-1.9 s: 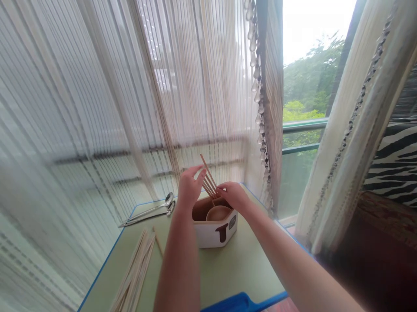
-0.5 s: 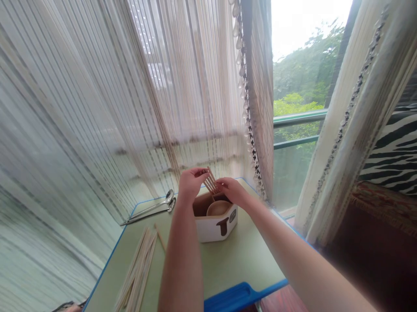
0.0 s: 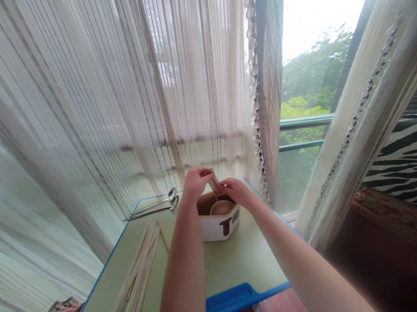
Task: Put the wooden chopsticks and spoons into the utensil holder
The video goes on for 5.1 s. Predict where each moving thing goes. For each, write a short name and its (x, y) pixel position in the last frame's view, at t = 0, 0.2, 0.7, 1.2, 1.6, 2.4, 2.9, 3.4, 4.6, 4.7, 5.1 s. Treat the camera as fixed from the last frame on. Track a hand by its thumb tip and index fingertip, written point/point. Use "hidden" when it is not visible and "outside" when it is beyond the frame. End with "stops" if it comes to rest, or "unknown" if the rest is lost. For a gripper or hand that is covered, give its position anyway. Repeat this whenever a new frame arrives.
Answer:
brown wooden chopstick: (163, 238) (163, 238) (163, 238) (163, 238) (163, 238) (173, 234) (160, 246) (162, 249) (227, 151) (229, 162) (229, 159)
left hand: (214, 175)/(213, 172) (213, 182)/(213, 178) (214, 177)/(214, 175) (196, 182)/(192, 177) (143, 248)/(140, 241) (160, 261)/(161, 256) (169, 259)/(172, 257) (172, 263)/(178, 264) (233, 173)/(231, 166) (233, 175)/(233, 167) (229, 173)/(231, 173)
right hand: (221, 188)/(217, 187) (221, 188)/(216, 188) (219, 187)/(216, 188) (224, 183)/(221, 176) (178, 266)/(175, 255) (194, 257)/(193, 261) (180, 276)/(180, 275) (186, 269)/(186, 264) (234, 184)/(230, 181) (234, 185)/(231, 182) (227, 184)/(225, 181)

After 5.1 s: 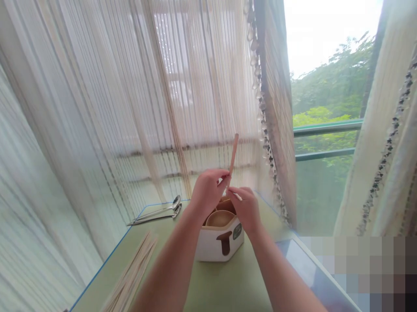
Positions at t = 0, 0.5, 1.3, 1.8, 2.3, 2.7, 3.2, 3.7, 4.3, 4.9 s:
brown wooden chopstick: (233, 163) (224, 170) (217, 174) (215, 184) (218, 184) hidden hidden hidden hidden hidden
left hand: (229, 177)/(232, 177) (223, 172)/(221, 168) (222, 171)/(220, 164) (219, 170)/(215, 164) (213, 168)/(211, 165) (218, 176)/(214, 167) (217, 174)/(215, 169) (216, 173)/(216, 172) (218, 179)/(215, 174) (172, 167)/(164, 164)
right hand: (230, 191)/(228, 188) (229, 197)/(228, 196) (228, 197)/(225, 197) (228, 200)/(224, 196) (229, 199)/(225, 196) (230, 198)/(225, 193) (231, 198)/(225, 193) (231, 198)/(224, 193) (230, 199)/(223, 195) (236, 194)/(235, 187)

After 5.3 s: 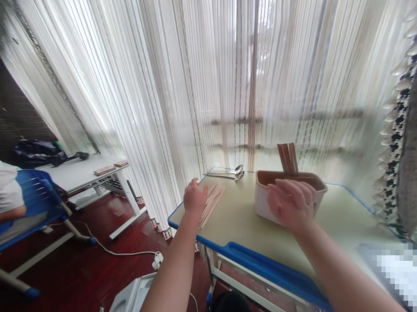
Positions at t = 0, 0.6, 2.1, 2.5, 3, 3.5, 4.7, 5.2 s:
pale wooden chopstick: hidden hidden (243, 171) (304, 147) (322, 158) (280, 179) (274, 180) (273, 179)
left hand: (206, 184)/(199, 179) (211, 201)/(208, 202) (231, 193)/(233, 191) (292, 170)/(294, 171) (278, 177)/(279, 177) (271, 171)/(269, 162) (274, 174)/(271, 167) (245, 166)/(243, 161)
right hand: (270, 194)/(266, 187) (234, 212)/(229, 213) (258, 181)/(253, 170) (311, 141)/(300, 140) (329, 156)/(318, 147) (281, 180)/(280, 182) (285, 183)/(278, 184) (292, 175)/(292, 156)

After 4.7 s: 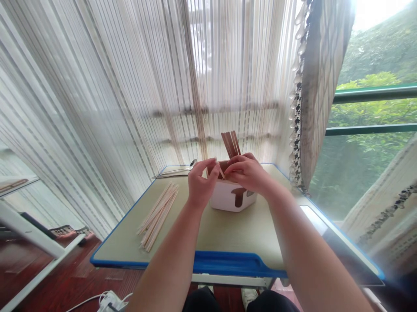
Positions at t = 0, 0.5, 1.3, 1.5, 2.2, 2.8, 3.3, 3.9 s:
pale wooden chopstick: hidden hidden hidden hidden (166, 213) (204, 183) (241, 159) (244, 156)
left hand: (218, 166)/(216, 159) (189, 163)/(186, 157) (148, 223)/(147, 223) (147, 220)/(148, 222) (144, 225)/(149, 224) (192, 211)/(196, 204) (233, 184)/(235, 179) (218, 182)/(215, 168)
right hand: (230, 172)/(225, 175) (234, 163)/(231, 145) (179, 225)/(173, 220) (178, 227)/(172, 224) (183, 202)/(179, 203) (213, 178)/(208, 180) (246, 158)/(245, 151) (246, 154)/(242, 145)

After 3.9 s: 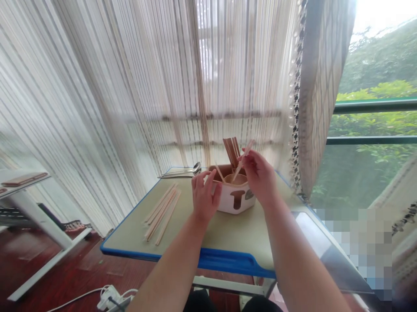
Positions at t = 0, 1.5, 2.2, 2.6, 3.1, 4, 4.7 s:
pale wooden chopstick: (242, 161) (223, 172) stops
left hand: (218, 184)/(216, 171) (218, 170)/(219, 167) (220, 171)/(223, 168) (221, 172)/(223, 170) (211, 172)/(213, 170) (214, 175)/(217, 165) (155, 215)/(154, 211)
right hand: (244, 160)/(241, 151) (228, 176)/(219, 178) (226, 176)/(221, 178) (223, 180)/(222, 176) (224, 178)/(224, 175) (224, 178)/(224, 178) (183, 220)/(175, 211)

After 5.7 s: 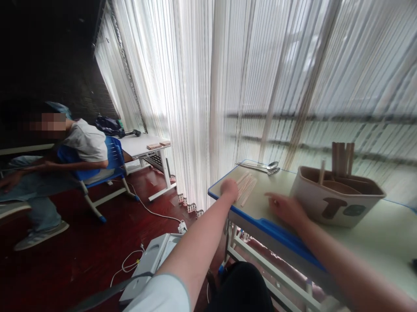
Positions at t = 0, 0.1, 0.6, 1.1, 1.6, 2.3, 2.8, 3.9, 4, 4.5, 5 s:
pale wooden chopstick: hidden (237, 179) (326, 157) (391, 163) (346, 166) (322, 172) (320, 173) (324, 175) (324, 175) (324, 175) hidden
pale wooden chopstick: hidden hidden hidden hidden hidden hidden hidden hidden hidden (251, 178) (339, 165)
left hand: (236, 183)/(236, 185) (234, 181)/(235, 183) (304, 180)/(305, 179) (344, 142)/(338, 141) (374, 136)/(360, 133) (339, 150)/(336, 149) (340, 149)/(329, 154) (244, 186)/(240, 188) (243, 185)/(240, 189) (247, 182)/(247, 184) (333, 180)/(329, 182)
right hand: (271, 201)/(264, 196) (274, 202)/(267, 197) (336, 166)/(324, 169) (388, 167)/(373, 165) (348, 174)/(341, 174) (330, 179)/(328, 180) (333, 180)/(328, 179) (279, 206)/(269, 203) (278, 205)/(270, 203) (298, 189)/(284, 184) (353, 143)/(347, 148)

